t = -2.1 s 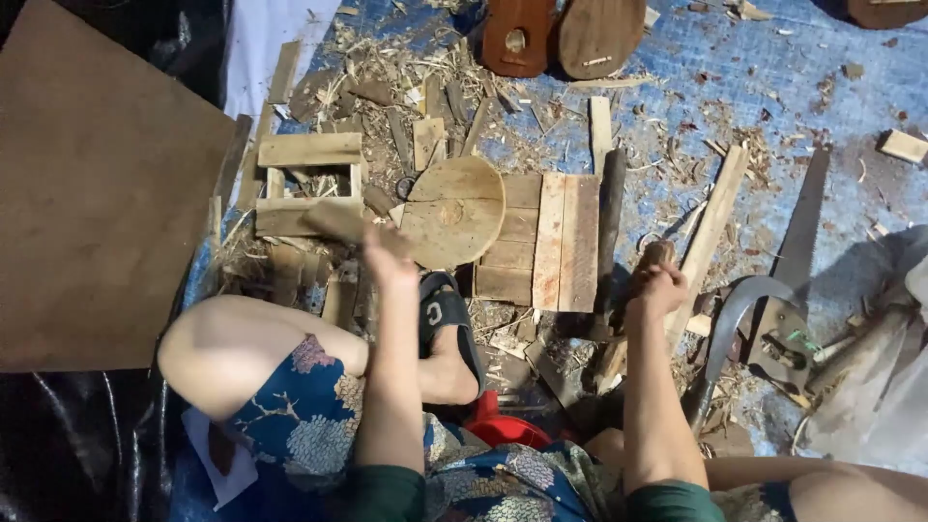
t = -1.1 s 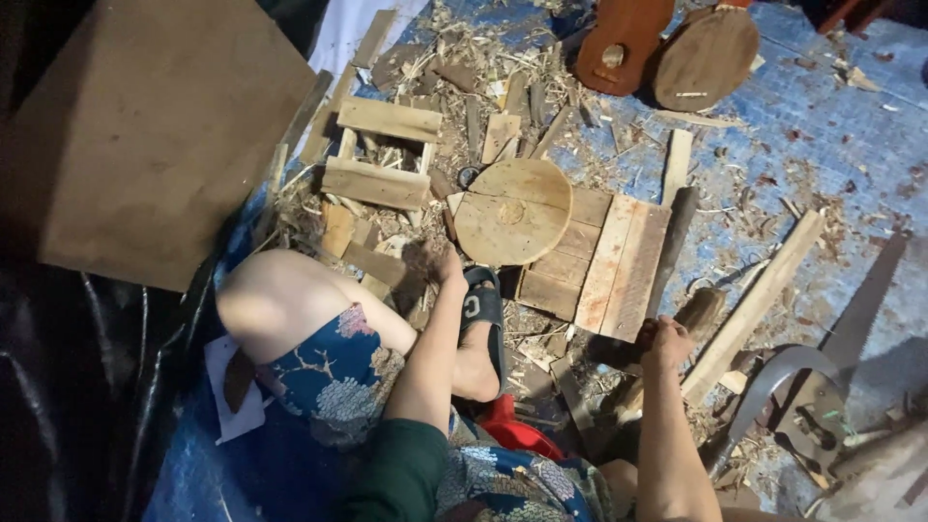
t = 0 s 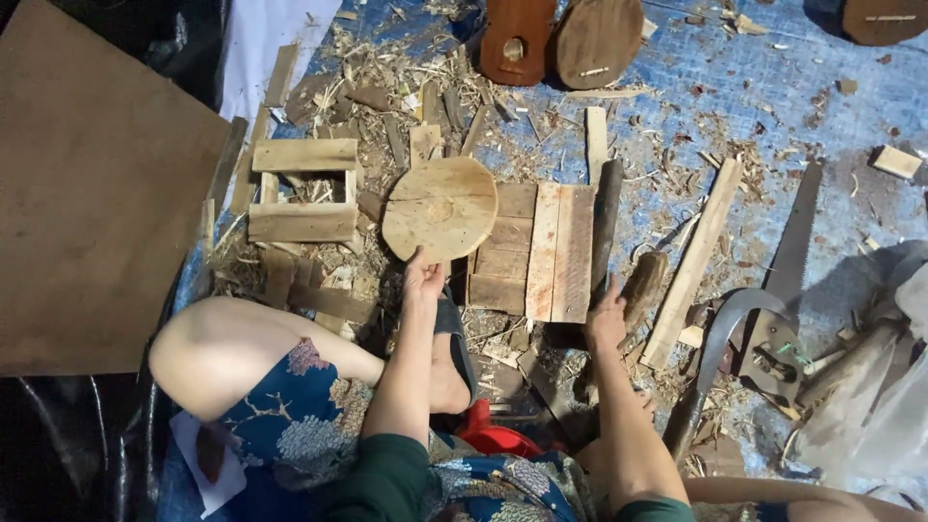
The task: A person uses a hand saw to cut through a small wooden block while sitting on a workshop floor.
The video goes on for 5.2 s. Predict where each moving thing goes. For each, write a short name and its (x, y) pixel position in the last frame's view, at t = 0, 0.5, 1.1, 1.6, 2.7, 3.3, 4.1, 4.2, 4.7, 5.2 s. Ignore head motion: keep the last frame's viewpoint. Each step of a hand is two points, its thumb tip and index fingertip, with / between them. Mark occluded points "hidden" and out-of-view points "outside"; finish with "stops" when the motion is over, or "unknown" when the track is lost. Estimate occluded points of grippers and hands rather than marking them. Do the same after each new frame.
round wooden disc: (441, 210) (418, 203) (428, 192) stops
hammer with dark wooden handle: (603, 246) (641, 240) (630, 228) (636, 236) stops
short pale wooden slat: (596, 142) (596, 142) (596, 142) (596, 142) (623, 190) (536, 239) (503, 284) (506, 273) (494, 266) (488, 269)
low plank-topped wooden stool: (532, 251) (532, 251) (532, 251) (529, 243) (558, 229) (549, 238) (549, 248) (552, 241) (555, 215) (555, 215)
left hand: (419, 240)/(420, 242) (397, 228)/(401, 231) (482, 220)/(464, 210) (519, 233)/(502, 209) (543, 205)/(522, 186) (504, 189)/(517, 190) (502, 255)/(496, 258) (506, 244)/(506, 246) (486, 232)/(486, 226) (480, 237)/(480, 233)
right hand: (582, 305)/(612, 279) (601, 305)/(627, 291) (604, 279)/(624, 262) (596, 211)/(600, 184) (630, 241)/(630, 228) (645, 265)/(639, 255) (601, 301)/(606, 298) (613, 293)/(614, 289) (514, 349)/(521, 314) (550, 315)/(560, 317)

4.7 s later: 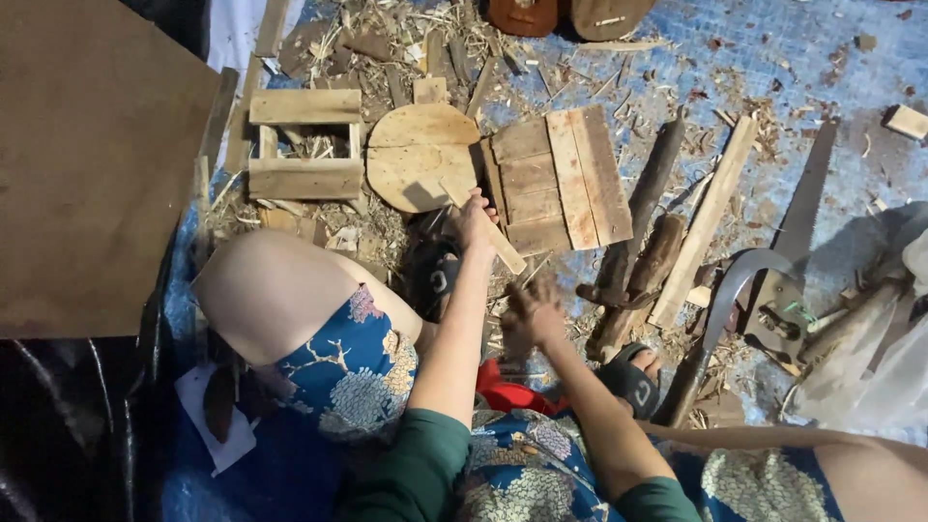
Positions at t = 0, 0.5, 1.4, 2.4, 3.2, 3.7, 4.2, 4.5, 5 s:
short pale wooden slat: (487, 231) (479, 235) (509, 218) (521, 233) (514, 234) (514, 237) (509, 240) (511, 241) (518, 226)
long wooden plank: (705, 222) (705, 222) (705, 222) (705, 222) (696, 207) (713, 192) (696, 182) (788, 232) (765, 255)
short brown wooden club: (638, 286) (638, 286) (624, 276) (678, 270) (710, 339) stops
left hand: (477, 196)/(476, 189) (469, 202)/(469, 198) (522, 221)/(519, 200) (558, 229)/(550, 195) (554, 236)/(547, 199) (553, 238)/(547, 201) (551, 238)/(544, 202) (545, 234)/(542, 201) (554, 214)/(536, 186)
right hand: (504, 316)/(511, 281) (541, 281)/(550, 283) (639, 266)/(660, 272) (659, 270)/(677, 275) (634, 298)/(679, 286) (668, 280)/(671, 287) (664, 276)/(682, 261) (745, 318)/(771, 307) (704, 250)/(720, 241)

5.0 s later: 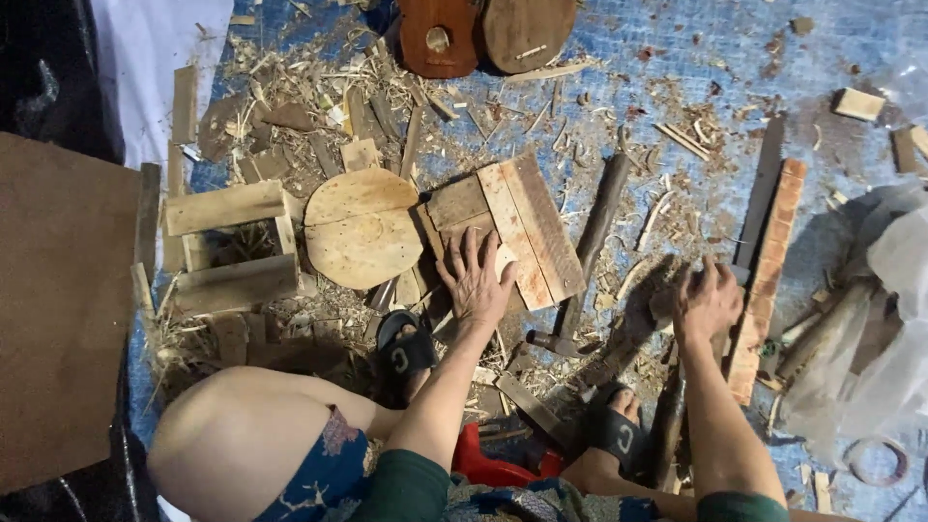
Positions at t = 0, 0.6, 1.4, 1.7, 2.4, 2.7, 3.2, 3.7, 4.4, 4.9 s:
left hand: (516, 263)/(493, 234) (513, 272)/(491, 240) (507, 275)/(485, 244) stops
right hand: (688, 269)/(704, 256) (625, 282)/(623, 274) (590, 293)/(591, 267) (638, 268)/(642, 264) (644, 274)/(650, 272) (638, 274)/(636, 270) (693, 239)/(700, 232) (630, 306)/(629, 297) (629, 270)/(643, 272) (650, 243)/(652, 243)

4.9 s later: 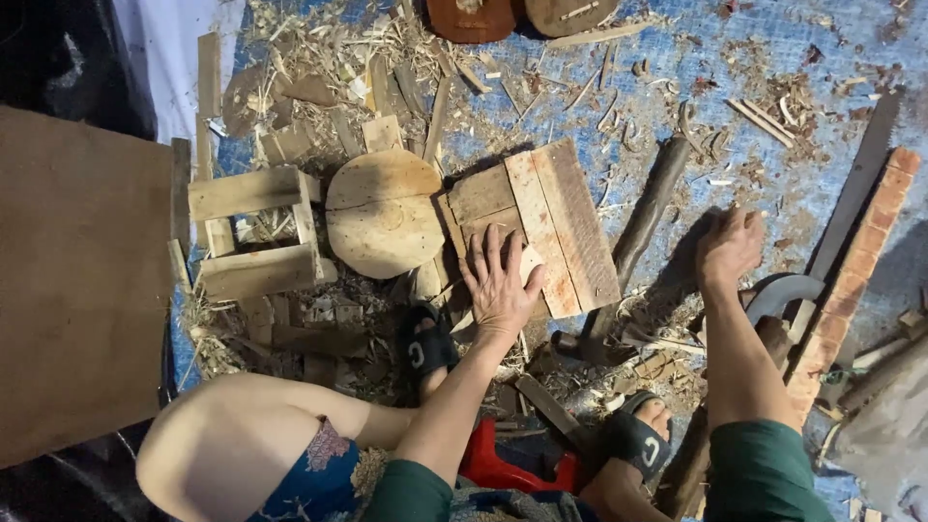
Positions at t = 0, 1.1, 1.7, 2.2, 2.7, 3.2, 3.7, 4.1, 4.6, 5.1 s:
hammer with dark wooden handle: (634, 242) (634, 242) (634, 242) (634, 242) (634, 242) (634, 242) (662, 251) (810, 238) (845, 241) (845, 241)
short pale wooden slat: (505, 284) (506, 284) (506, 276) (511, 275) (512, 274) (511, 270) (514, 265) (520, 262) (513, 266) (521, 265)
left hand: (544, 268)/(515, 232) (547, 265)/(517, 232) (548, 260)/(521, 227) (552, 258)/(523, 226) (552, 257)/(522, 225) (552, 254)/(523, 221) (552, 253)/(524, 221) (557, 250)/(527, 219) stops
right hand: (725, 220)/(728, 221) (765, 227)/(768, 221) (676, 314)/(674, 294) (680, 344)/(696, 325) (624, 319)/(640, 288) (643, 322)/(660, 323) (606, 316)/(634, 314) (737, 317)/(780, 318) (703, 183)/(738, 152) (634, 162)/(632, 156)

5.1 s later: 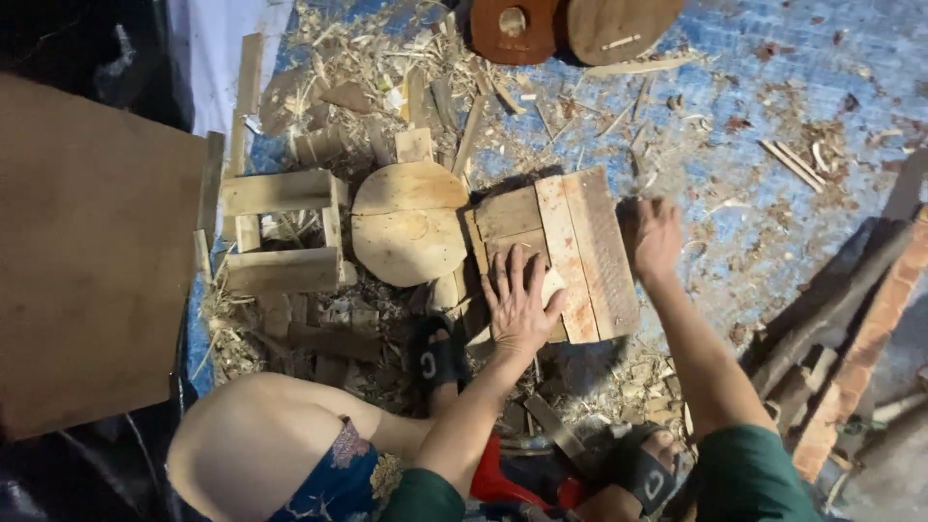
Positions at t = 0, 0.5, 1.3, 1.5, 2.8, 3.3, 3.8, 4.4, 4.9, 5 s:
short pale wooden slat: (525, 304) (516, 301) (540, 286) (536, 280) (579, 272) stops
low plank-topped wooden stool: (554, 260) (554, 260) (586, 264) (584, 276) (575, 273) stops
long wooden plank: (869, 345) (869, 345) (869, 345) (869, 345) (892, 302) (927, 313) outside stops
curved sickle: (778, 406) (778, 406) (778, 406) (778, 406) hidden hidden hidden (781, 404) (786, 379) (813, 370)
left hand: (566, 289)/(540, 254) (560, 286)/(532, 250) (551, 305)/(539, 270) (541, 295)/(534, 265) (575, 289)/(574, 255) (565, 278)/(559, 243) (576, 426)/(593, 407) (576, 398)/(594, 402) (575, 402)/(596, 397) (589, 411)/(603, 402)
right hand: (642, 214)/(639, 209) (603, 362)/(614, 338) (630, 310)/(646, 311) (622, 324)/(637, 320) (819, 397)/(856, 407) (873, 419)/(920, 429) (749, 372)/(786, 375) (769, 431)/(782, 433) (747, 421)/(783, 443) (763, 439)/(797, 459)

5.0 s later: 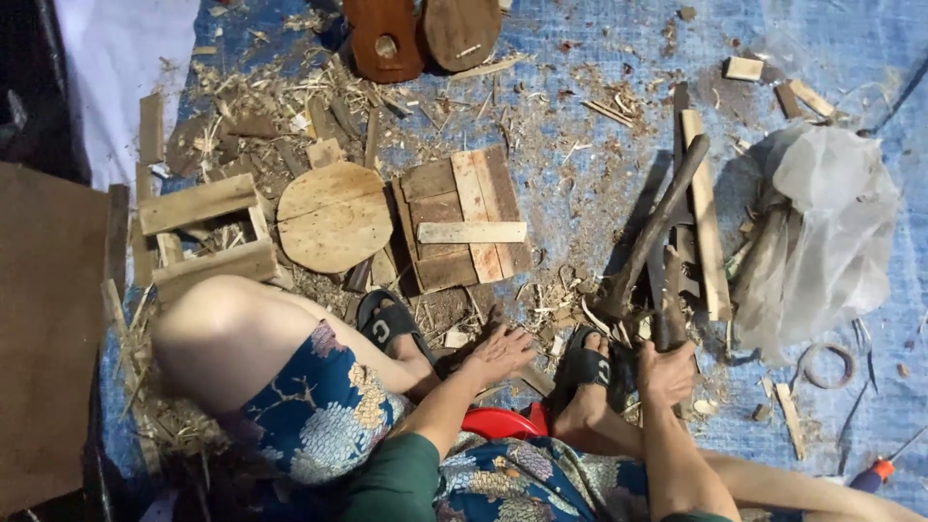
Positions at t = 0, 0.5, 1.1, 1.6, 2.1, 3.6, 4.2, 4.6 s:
short brown wooden club: (671, 309) (671, 309) (671, 309) (649, 308) (660, 328) stops
curved sickle: (657, 276) (750, 216) (707, 260) (706, 268) stops
hand saw: (683, 210) (683, 210) (683, 210) (683, 210) (676, 196) (529, 235) (544, 234) (527, 223)
left hand: (519, 372)/(527, 358) (556, 300)/(554, 293) (487, 248)/(473, 221) (490, 242)/(474, 219) (486, 244)/(470, 220) (493, 242)/(480, 223) (508, 229)/(498, 221) (505, 226)/(490, 217)
right hand: (650, 345)/(678, 351) (671, 291)/(687, 298) (681, 337)/(703, 346) (638, 301)/(650, 290) (659, 263)/(673, 285) (568, 301)/(558, 325) (569, 307)/(557, 330) (556, 322)/(546, 341)

